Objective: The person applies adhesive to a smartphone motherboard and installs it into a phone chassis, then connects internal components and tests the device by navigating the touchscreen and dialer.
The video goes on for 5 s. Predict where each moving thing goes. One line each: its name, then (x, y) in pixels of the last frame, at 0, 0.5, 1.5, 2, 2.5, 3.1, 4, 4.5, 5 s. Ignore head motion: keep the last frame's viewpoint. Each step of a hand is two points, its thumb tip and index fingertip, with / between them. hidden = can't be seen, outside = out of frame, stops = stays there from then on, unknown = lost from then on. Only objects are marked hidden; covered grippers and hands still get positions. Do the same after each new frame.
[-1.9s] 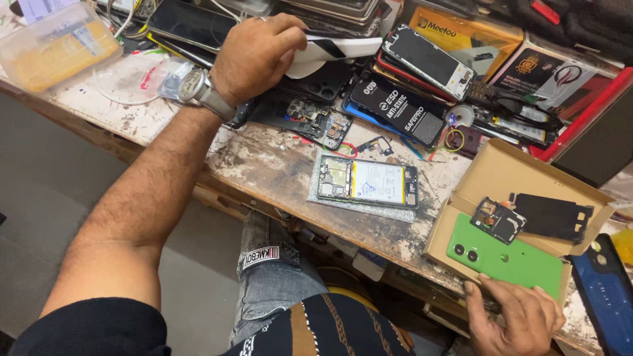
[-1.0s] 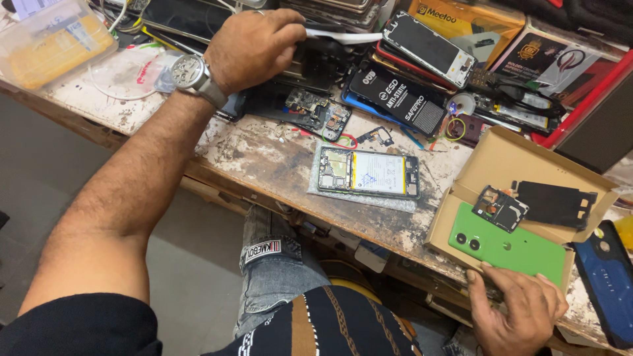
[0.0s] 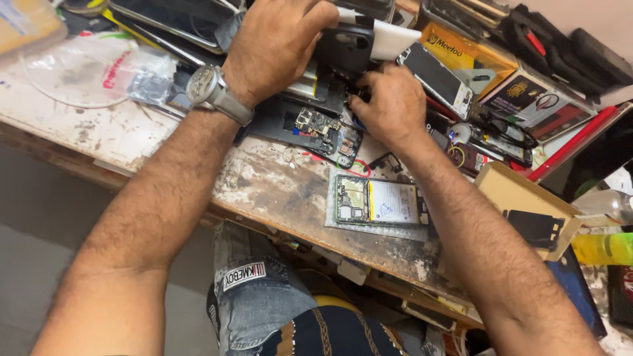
bundle of black phones with white paper: (346, 42) (339, 44) hidden hidden (345, 64) (347, 64) (345, 53) (344, 49) (329, 43)
square silver-framed camera module: hidden (351, 97) (475, 185) (504, 264) (490, 260) (486, 265) (467, 269) (462, 257) (462, 257)
left hand: (312, 34)/(322, 25) (310, 32)/(319, 25) (321, 62)/(325, 63) unknown
right hand: (350, 102)/(361, 87) (356, 97)/(365, 87) (468, 204)/(463, 186) (506, 280)/(507, 260) (486, 277)/(495, 260) (480, 284)/(489, 269) (476, 282)/(478, 275) (477, 257)/(478, 249) (345, 138)/(358, 112)

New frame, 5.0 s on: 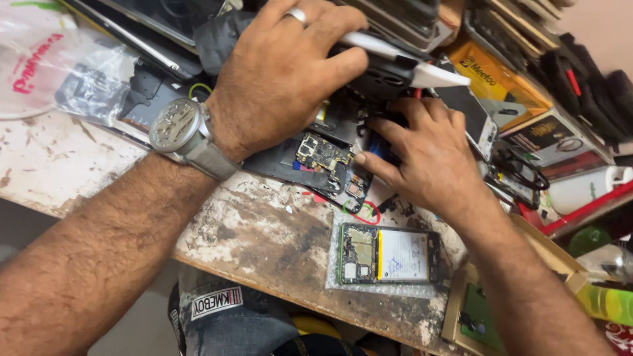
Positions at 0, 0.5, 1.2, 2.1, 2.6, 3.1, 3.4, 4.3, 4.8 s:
opened phone chassis with battery: (388, 255) (388, 255) (388, 255) (388, 255) (388, 255) (388, 255) (388, 255) (388, 255) (389, 233)
bundle of black phones with white paper: (378, 61) (379, 67) (385, 69) (375, 66) (318, 65) (333, 84) (348, 105) stops
tiny black camera module: hidden hidden hidden (477, 179) (512, 261) hidden hidden hidden hidden
left hand: (333, 74)/(342, 62) (330, 74)/(338, 66) (334, 78)/(349, 73) (352, 76)/(359, 83) (318, 114)/(320, 117) unknown
right hand: (361, 163)/(378, 126) (354, 157)/(376, 125) (354, 152)/(380, 119) (487, 187)/(496, 174) (521, 273)/(524, 254) outside outside outside outside

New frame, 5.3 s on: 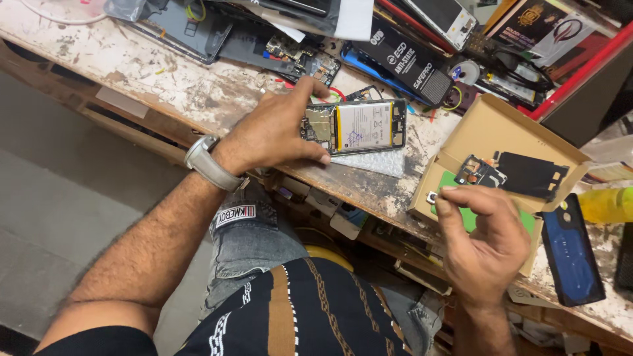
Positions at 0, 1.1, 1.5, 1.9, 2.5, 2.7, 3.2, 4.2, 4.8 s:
opened phone chassis with battery: (353, 127) (381, 157) (355, 247) (353, 246) (359, 248) stops
tiny black camera module: hidden (465, 163) (402, 206) (392, 206) (391, 205) (390, 203) (391, 206) hidden hidden
left hand: (331, 162)/(322, 92) (382, 113)/(392, 71) (364, 207)/(384, 179) (370, 220)/(380, 193) (377, 225)/(386, 194) (379, 223)/(386, 193) (384, 216)/(384, 194) (383, 224)/(386, 200) (377, 216)/(379, 198)
right hand: (442, 200)/(452, 191) (470, 170)/(469, 159) (412, 215)/(411, 205) (398, 218)/(398, 209) (395, 212)/(407, 199) (395, 212)/(405, 200) (393, 211)/(402, 199) (393, 219)/(405, 203) (394, 217)/(403, 193)

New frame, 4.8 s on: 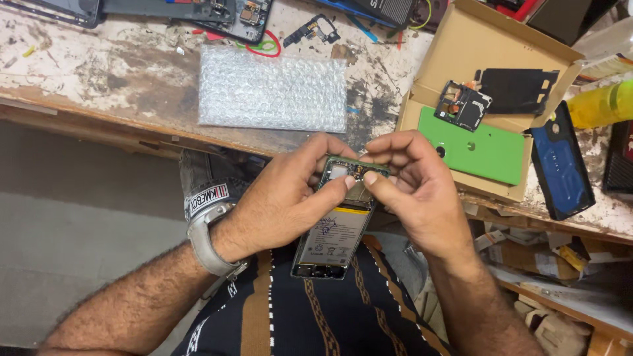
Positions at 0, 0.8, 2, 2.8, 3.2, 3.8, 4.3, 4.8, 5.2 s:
opened phone chassis with battery: (336, 220) (333, 222) (340, 219) (341, 204) (346, 217) (326, 205) (319, 189) (324, 190) (327, 195)
left hand: (348, 184)/(348, 160) (345, 195)/(350, 160) (317, 197)/(361, 180) (314, 155)/(378, 184) (323, 171)/(374, 196) (306, 160)/(348, 176) (311, 155)/(336, 154) (317, 161)/(340, 154) (323, 163)/(345, 148)
right hand: (369, 178)/(376, 147) (360, 180)/(370, 152) (370, 175)/(381, 154) (410, 167)/(423, 141) (373, 172)/(382, 138) (483, 152)/(485, 141) (430, 164)/(432, 147) (411, 157)/(419, 143) (426, 155)/(426, 147)

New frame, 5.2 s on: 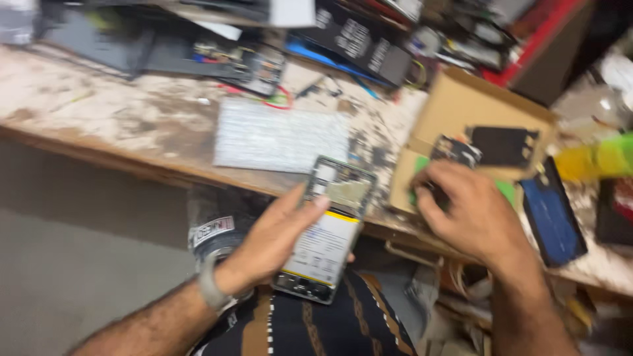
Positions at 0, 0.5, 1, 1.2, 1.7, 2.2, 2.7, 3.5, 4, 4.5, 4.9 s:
opened phone chassis with battery: (323, 229) (321, 229) (324, 231) (323, 229) (330, 233) (330, 235) (337, 239) (337, 245) (337, 247) (340, 244) (343, 244)
square silver-framed camera module: hidden hidden hidden (432, 167) (423, 171) (419, 171) (424, 181) (354, 199) (353, 203) (349, 202) (357, 204)
left hand: (320, 200)/(341, 185) (319, 198)/(344, 191) (323, 200)/(345, 189) (325, 204)/(342, 187) (334, 213)/(350, 192) (335, 214)/(347, 191) (344, 222)/(349, 190) (348, 223)/(351, 195) (342, 210)/(351, 209) (339, 206)/(344, 211) (346, 211)/(348, 212)
right hand: (416, 193)/(416, 186) (407, 187)/(411, 180) (423, 178)/(420, 172) (429, 174)/(421, 163) (425, 180)/(421, 163) (427, 184)/(418, 159) (426, 190)/(426, 168) (365, 207)/(370, 198) (361, 214)/(367, 204) (372, 216)/(384, 189) (363, 218)/(370, 192)

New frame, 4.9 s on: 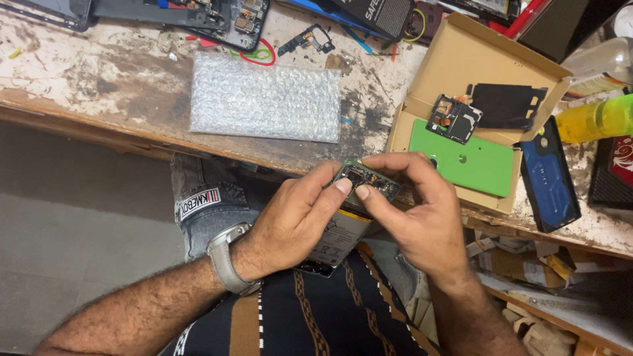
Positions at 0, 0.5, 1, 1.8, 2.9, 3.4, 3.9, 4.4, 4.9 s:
opened phone chassis with battery: (340, 220) (340, 221) (334, 225) (342, 215) (341, 196) (358, 217) (338, 188) (355, 211) (353, 207)
square silver-framed camera module: (355, 177) (359, 177) (357, 187) (435, 147) hidden hidden hidden hidden hidden
left hand: (344, 185)/(346, 186) (351, 188)/(358, 180) (351, 228)/(349, 166) (348, 232)/(369, 171) (344, 207)/(352, 150) (366, 228)/(374, 193) (343, 192)/(344, 165) (364, 223)/(374, 188) (361, 212)/(370, 184)
right hand: (362, 191)/(369, 163) (375, 190)/(382, 165) (364, 197)/(373, 186) (446, 154)/(443, 150) (509, 166)/(511, 160) (405, 204)/(410, 204) (489, 165)/(490, 157) (423, 181)/(416, 168) (433, 172)/(424, 163)

